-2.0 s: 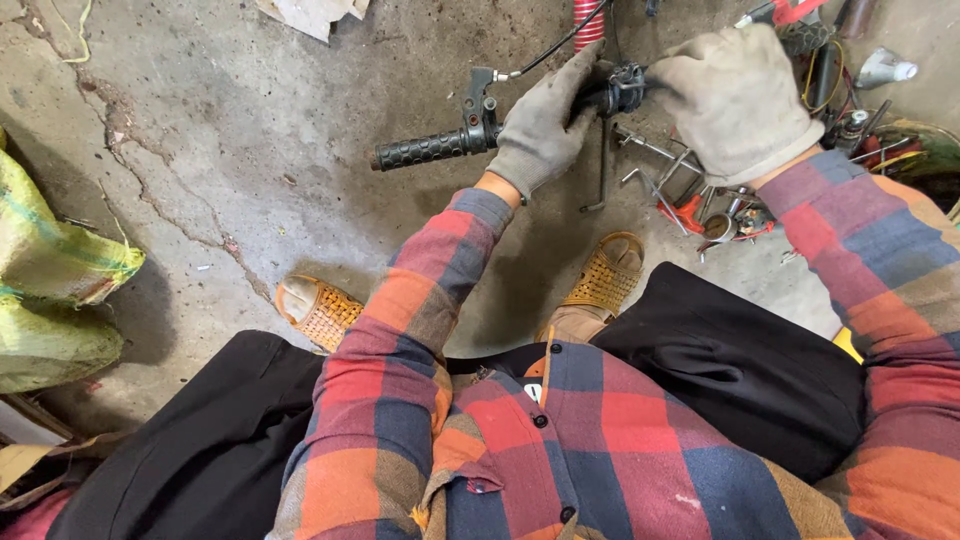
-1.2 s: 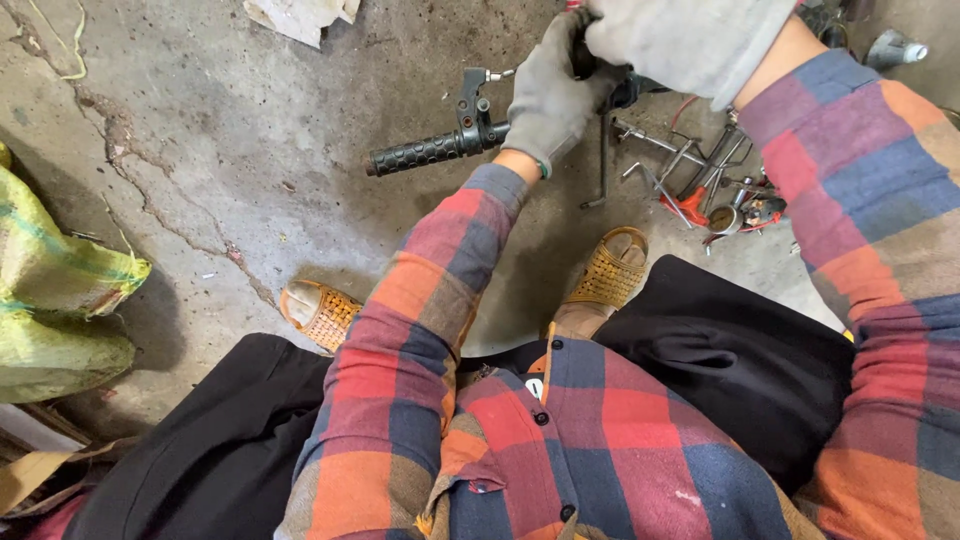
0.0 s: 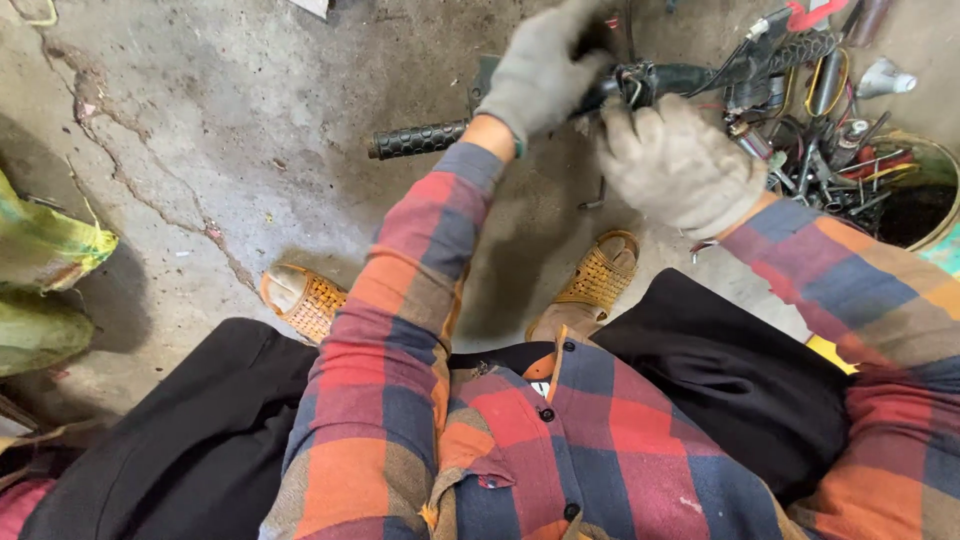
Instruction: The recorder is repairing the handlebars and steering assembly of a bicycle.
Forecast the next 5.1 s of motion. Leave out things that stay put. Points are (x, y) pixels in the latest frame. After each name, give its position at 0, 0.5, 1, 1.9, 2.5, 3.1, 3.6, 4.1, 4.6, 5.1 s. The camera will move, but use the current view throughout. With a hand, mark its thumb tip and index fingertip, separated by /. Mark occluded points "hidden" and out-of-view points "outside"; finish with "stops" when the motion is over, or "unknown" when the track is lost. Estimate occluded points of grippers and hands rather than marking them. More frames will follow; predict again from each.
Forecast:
black bicycle handlebar with grips and brake levers: (630, 84) (638, 89) (651, 80) (661, 74) (558, 131) (566, 124) (558, 107) (622, 85) (650, 78) (652, 83)
small L-shaped hex key: (634, 90) hidden hidden hidden hidden hidden hidden hidden (667, 82) (684, 77)
left hand: (602, 51)/(612, 7) (630, 78)/(661, 42) (627, 75)/(649, 46) (645, 82)/(649, 77) (639, 91)/(637, 91) (651, 105)/(648, 91) (629, 95)/(630, 65) (603, 93)/(596, 41) (630, 106)/(630, 39) (625, 101)/(627, 42)
right hand: (621, 157)/(615, 126) (657, 137)/(651, 121) (687, 29)/(693, 11) (732, 41)/(726, 25) (559, 10)/(553, 4) (529, 16)/(534, 5) (509, 1)/outside outside (700, 78)/(690, 60) (716, 87)/(705, 78)

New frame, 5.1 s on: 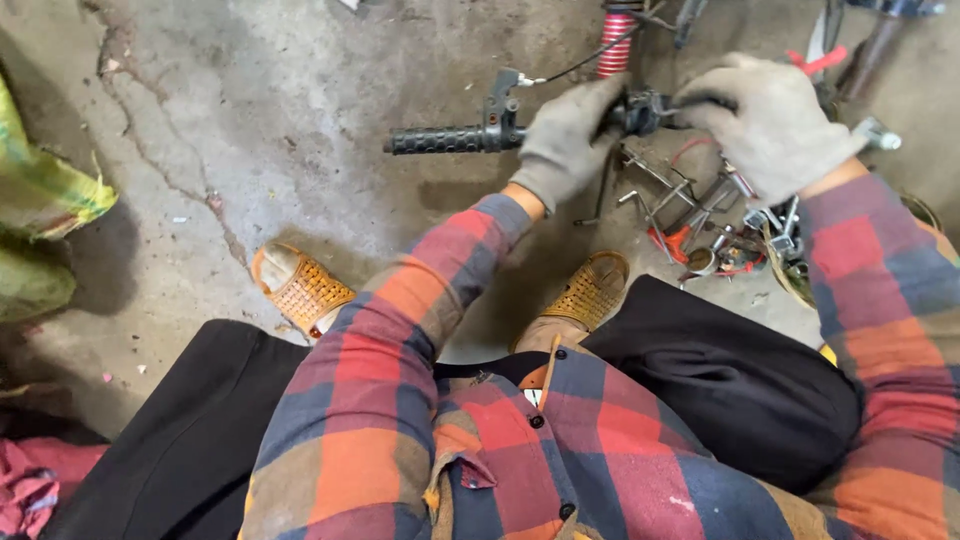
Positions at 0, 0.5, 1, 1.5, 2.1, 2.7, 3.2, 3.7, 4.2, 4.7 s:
black bicycle handlebar with grips and brake levers: (639, 112) (645, 113) (647, 113) (644, 108) (566, 113) (653, 100) (625, 109) (632, 107) (618, 106) (606, 87)
small L-shaped hex key: (667, 111) (662, 112) (662, 107) (663, 97) (548, 65) hidden hidden hidden hidden hidden
left hand: (614, 129)/(621, 75) (620, 123)/(626, 58) (623, 125)/(627, 55) (620, 110)/(635, 49) outside (622, 95)/(659, 65) (618, 111)/(653, 70) (613, 110)/(630, 76) (595, 101)/(609, 54) (581, 62)/(605, 16)
right hand: (695, 123)/(686, 114) (681, 117)/(679, 104) (691, 107)/(682, 98) (678, 104)/(683, 92) (605, 85)/(612, 75) (614, 163)/(605, 141) (637, 168)/(635, 137) (660, 51)/(653, 23) (603, 84)/(587, 61) (594, 145)/(576, 128)

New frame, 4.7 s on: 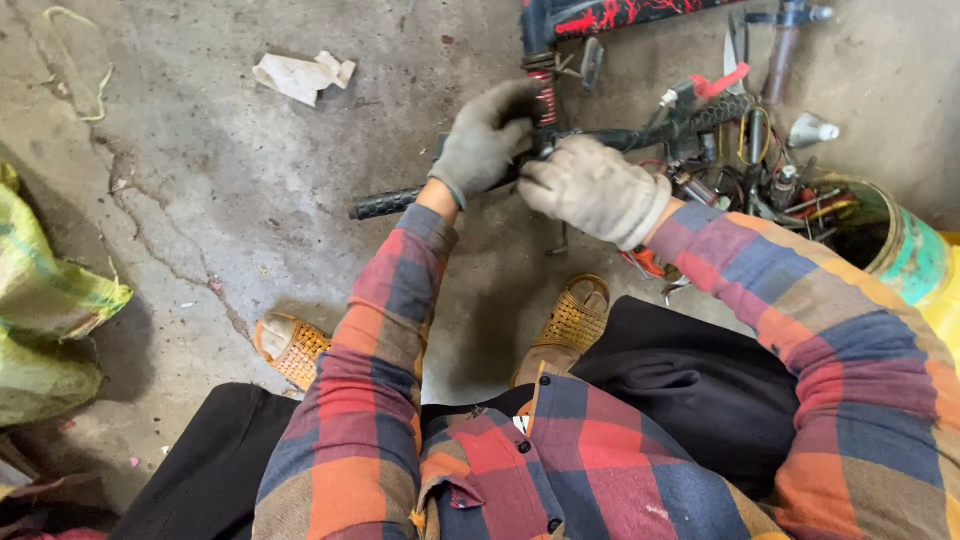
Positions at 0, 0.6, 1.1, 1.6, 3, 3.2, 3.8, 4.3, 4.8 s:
black bicycle handlebar with grips and brake levers: (552, 144) (574, 145) (576, 145) (582, 147) (611, 134) (614, 139) (582, 145) stops
small L-shaped hex key: hidden (593, 139) (587, 134) (646, 100) (667, 118) (667, 122) (669, 127) (608, 130) (621, 123)
left hand: (527, 128)/(541, 89) (548, 145)/(558, 98) (555, 144)/(565, 97) (572, 134)/(592, 119) (583, 144)/(592, 128) (578, 153)/(592, 140) (545, 151)/(578, 121) (558, 132)/(586, 116) (551, 138)/(584, 101)
right hand: (546, 196)/(529, 184) (603, 115)/(607, 85) (595, 107)/(601, 82) (655, 78)/(660, 56) (686, 91)/(695, 61) (686, 95)/(694, 68) (684, 107)/(691, 83) (623, 107)/(626, 77) (635, 103)/(638, 78)

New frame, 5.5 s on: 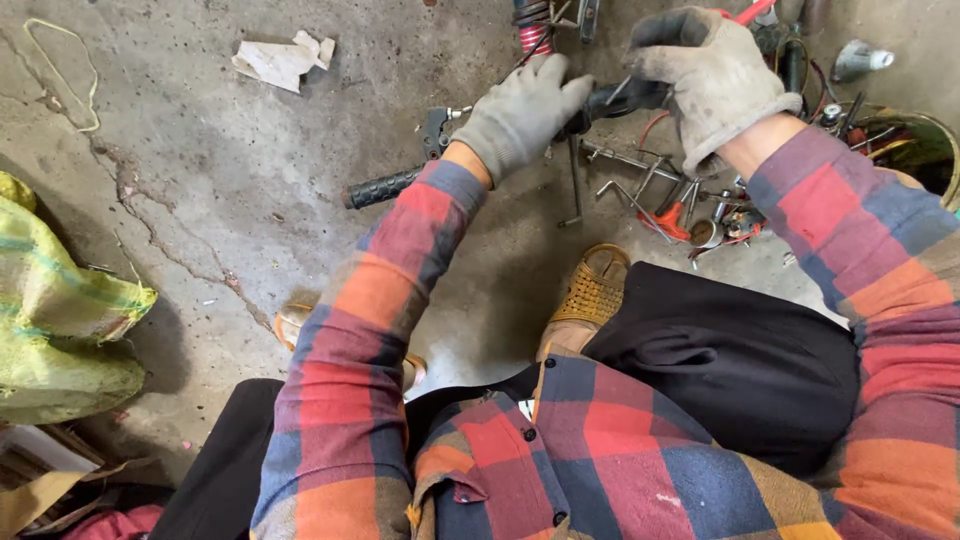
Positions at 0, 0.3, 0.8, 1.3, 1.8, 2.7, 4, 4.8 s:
black bicycle handlebar with grips and brake levers: (578, 116) (568, 116) (568, 108) (560, 84) (558, 74) (534, 94) (560, 92) (577, 98)
small L-shaped hex key: (619, 90) (594, 90) (609, 88) (598, 109) (601, 106) hidden hidden hidden
left hand: (550, 110)/(584, 77) (550, 117)/(572, 69) (483, 140)/(495, 125) (552, 114)/(563, 60) (554, 113)/(563, 60) (509, 24)/(507, 23) (524, 170)/(544, 149) (570, 111)/(575, 95)
right hand: (641, 59)/(639, 39) (615, 64)/(618, 45) (628, 64)/(641, 39) (627, 91)/(632, 68) (632, 87)/(636, 64) (552, 65)/(537, 56) (533, 108)/(527, 74) (583, 92)/(579, 74)

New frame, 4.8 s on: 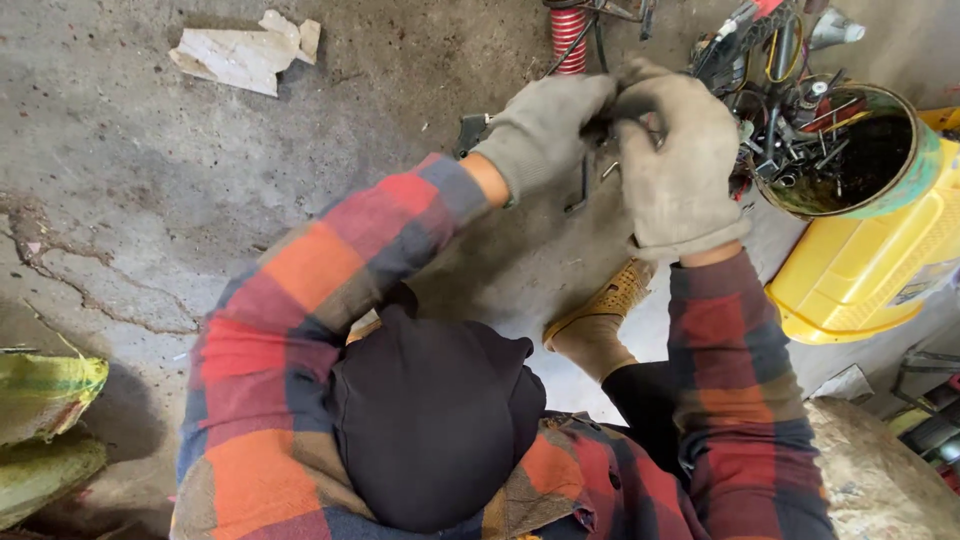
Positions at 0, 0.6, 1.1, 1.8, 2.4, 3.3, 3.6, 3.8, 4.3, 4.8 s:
black bicycle handlebar with grips and brake levers: (612, 117) (623, 117) (611, 112) (633, 104) (617, 115) (549, 64) (545, 60) (554, 65) (577, 125) (552, 137)
black stem clamp plate with bolts: hidden hidden hidden hidden hidden (580, 145) (580, 145) (557, 141) hidden hidden
left hand: (598, 128)/(603, 109) (603, 125)/(625, 97) (577, 102)/(591, 60) (624, 136)/(641, 89) (585, 207)/(603, 181) (498, 164)/(516, 121) (483, 156)/(503, 125) (498, 148)/(508, 102) (487, 123)/(509, 85) (497, 127)/(520, 96)
right hand: (633, 122)/(632, 101) (623, 171)/(626, 148) (576, 210)/(582, 187) (625, 133)/(640, 118) (612, 201)/(616, 186) (610, 148)/(611, 123) (559, 165)/(612, 100) (520, 150)/(569, 103) (585, 189)/(573, 170) (569, 156)/(583, 89)

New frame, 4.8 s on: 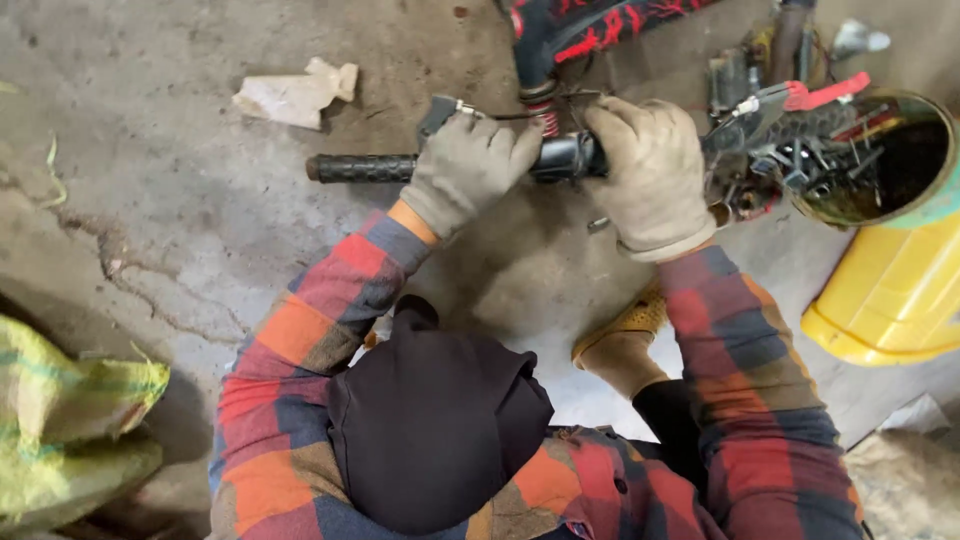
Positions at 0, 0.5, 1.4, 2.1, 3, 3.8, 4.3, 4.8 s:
black bicycle handlebar with grips and brake levers: (567, 154) (585, 120) (575, 169) (544, 77) (306, 57) (428, 20) (419, 21) (410, 23)
black and red bicycle frame with striped stem: (542, 108) (542, 108) (542, 108) (542, 108) (536, 89) (510, 55) (520, 55) (520, 49)
left hand: (516, 147)/(536, 119) (518, 154)/(516, 136) (506, 204)/(505, 172) (489, 149)/(485, 106) (474, 66)/(469, 41) (442, 23)/(436, 9) unknown
right hand: (584, 172)/(593, 109) (634, 128)/(607, 94) (637, 82)/(624, 66) (644, 172)/(645, 149) (562, 165)/(582, 109) (616, 164)/(626, 131) (552, 120)/(581, 66) (559, 164)/(591, 97)

